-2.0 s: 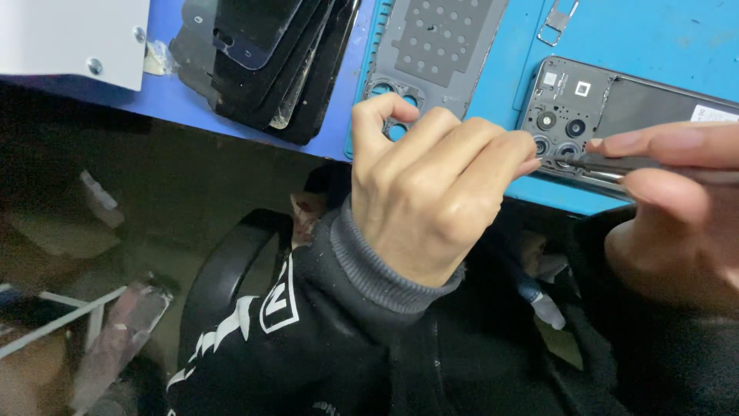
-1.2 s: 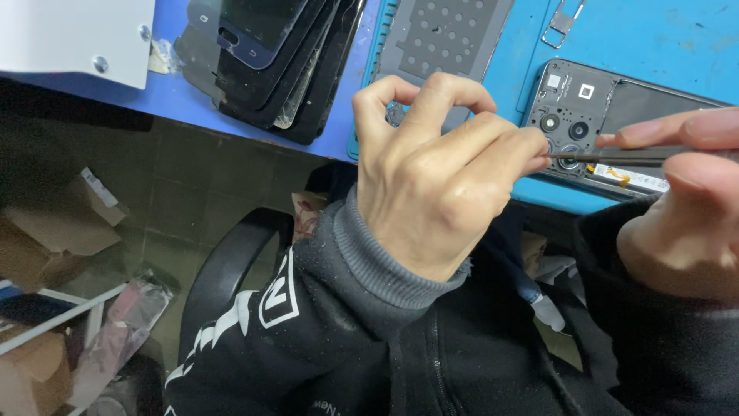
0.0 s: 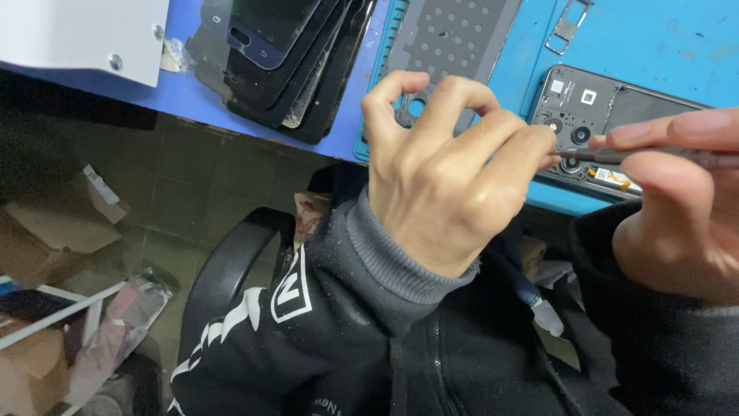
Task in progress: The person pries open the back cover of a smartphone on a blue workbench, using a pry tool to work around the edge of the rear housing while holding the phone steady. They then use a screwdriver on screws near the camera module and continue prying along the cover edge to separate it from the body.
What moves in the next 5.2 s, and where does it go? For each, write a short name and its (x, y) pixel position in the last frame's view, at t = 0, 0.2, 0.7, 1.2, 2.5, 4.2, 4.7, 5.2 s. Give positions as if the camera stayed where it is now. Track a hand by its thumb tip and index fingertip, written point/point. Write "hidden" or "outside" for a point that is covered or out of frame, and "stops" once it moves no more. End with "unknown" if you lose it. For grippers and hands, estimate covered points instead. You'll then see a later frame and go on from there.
dark metal precision screwdriver: (656, 156) (659, 138) (640, 158) (638, 165) (625, 152) hidden (641, 158) hidden
left hand: (529, 151)/(531, 141) (528, 146)/(537, 133) (526, 167)/(505, 169) (518, 176)/(504, 172) (549, 261)/(556, 241) (587, 222)/(611, 171) (593, 246)/(623, 194) (397, 202)/(412, 176)
right hand: (676, 158)/(631, 177) (686, 170)/(666, 128) (639, 137)/(612, 154) (610, 132)/(594, 162) (625, 137)/(614, 120) unknown

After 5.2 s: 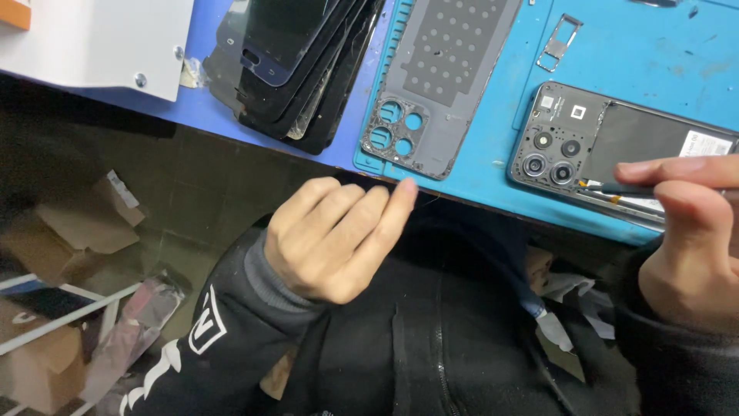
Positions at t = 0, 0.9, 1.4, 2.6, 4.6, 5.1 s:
left hand: (394, 201)/(407, 176) (448, 174)/(444, 154) (443, 138)/(442, 120) outside (546, 140)/(544, 129) (709, 213)/(732, 200)

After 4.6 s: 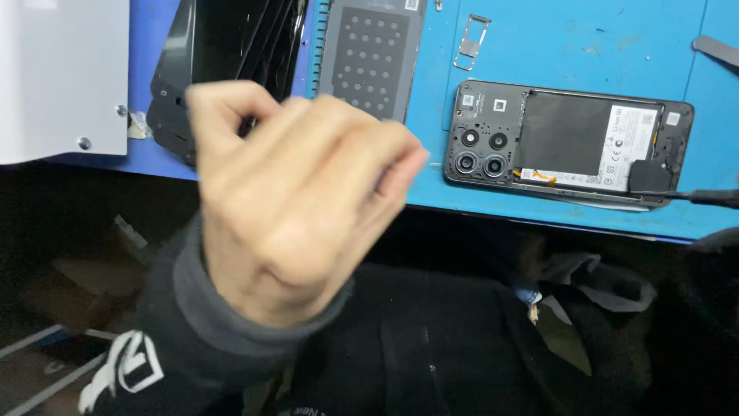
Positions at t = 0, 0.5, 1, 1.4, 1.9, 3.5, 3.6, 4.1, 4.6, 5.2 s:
left hand: (416, 153)/(401, 148) (608, 190)/(624, 175) (670, 170)/(687, 163) (648, 194)/(666, 183) (647, 197)/(658, 188) (575, 201)/(597, 71) (573, 201)/(606, 71) (578, 195)/(584, 85) (573, 193)/(580, 87) (575, 191)/(579, 90)

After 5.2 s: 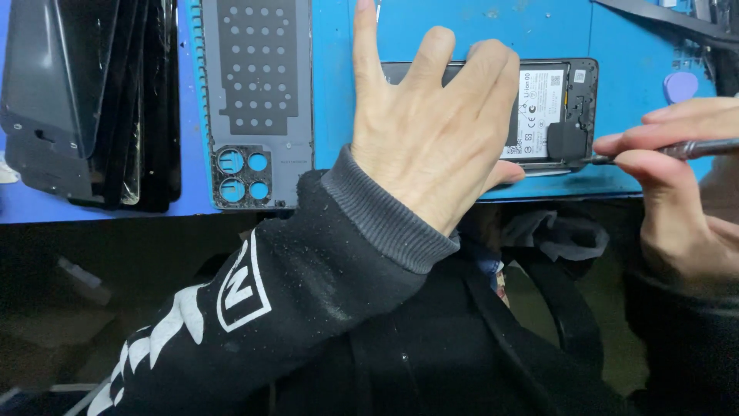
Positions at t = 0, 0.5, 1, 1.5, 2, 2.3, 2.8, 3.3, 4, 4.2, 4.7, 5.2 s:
dark metal precision screwdriver: (681, 150) outside (713, 121) (701, 172) (701, 172) (701, 172) (691, 138) outside outside stops
left hand: (511, 166)/(492, 57) (514, 182)/(516, 41) (324, 288)/(235, 195) (519, 235)/(593, 69) (524, 215)/(576, 41) (531, 232)/(570, 126) (538, 217)/(618, 180) (532, 213)/(593, 161) (534, 210)/(591, 152) (537, 214)/(592, 153) (540, 228)/(596, 159) (537, 232)/(602, 160)
right hand: (640, 148)/(629, 164) (721, 120)/(722, 102) (710, 110)/(727, 73) outside outside outside (725, 151)/outside outside outside outside outside outside

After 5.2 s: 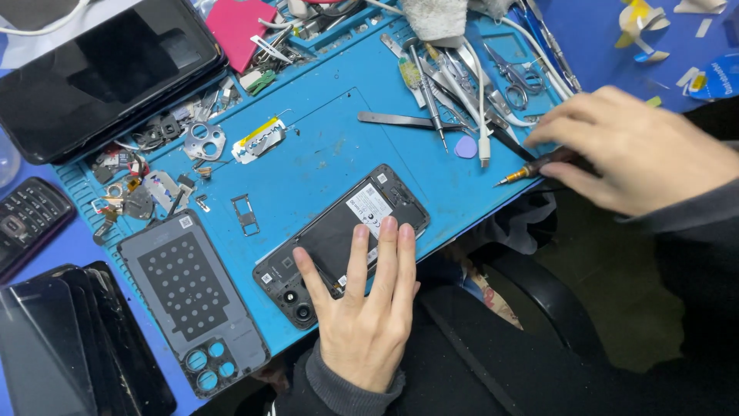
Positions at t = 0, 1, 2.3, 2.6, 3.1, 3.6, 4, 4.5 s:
double-ended metal pry tool: hidden hidden (505, 201) (515, 209) (501, 222) (504, 254) (475, 275) (467, 268)
brown-handled screwdriver with brass collar: (547, 163) (503, 86) (503, 86) hidden hidden hidden hidden hidden
left hand: (413, 282)/(405, 229) (417, 286)/(406, 231) (386, 248)/(377, 204) (376, 240)/(373, 207) (369, 243)/(366, 208) (382, 252)/(378, 208) (396, 253)/(388, 213) (393, 256)/(387, 222)
right hand: (554, 171)/(542, 136) (561, 21)/(567, 26) (478, 192)/(482, 189) (488, 205)/(495, 201) (478, 216)/(487, 215) (466, 221)/(472, 216) (439, 231)/(437, 227) (434, 226)/(433, 221)

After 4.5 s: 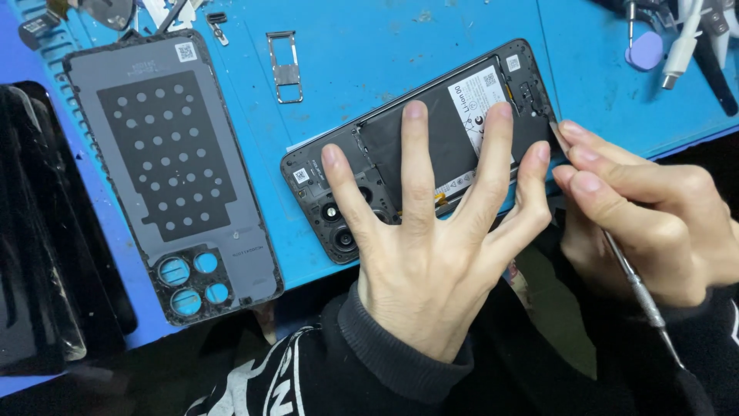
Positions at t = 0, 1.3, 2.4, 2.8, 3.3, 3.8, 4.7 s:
double-ended metal pry tool: (614, 248) (617, 274) (622, 280) (621, 262) (621, 259) (623, 263) (621, 251)
left hand: (513, 203)/(530, 151) (523, 188)/(522, 181) (523, 203)/(533, 172) (520, 197)/(529, 175) (518, 195)/(527, 172) stops
right hand: (568, 174)/(593, 169) (568, 192)/(586, 182) (578, 185)/(586, 182) (579, 223)/(571, 194) (572, 208)/(573, 191) (579, 215)/(568, 191) (580, 205)/(578, 175)

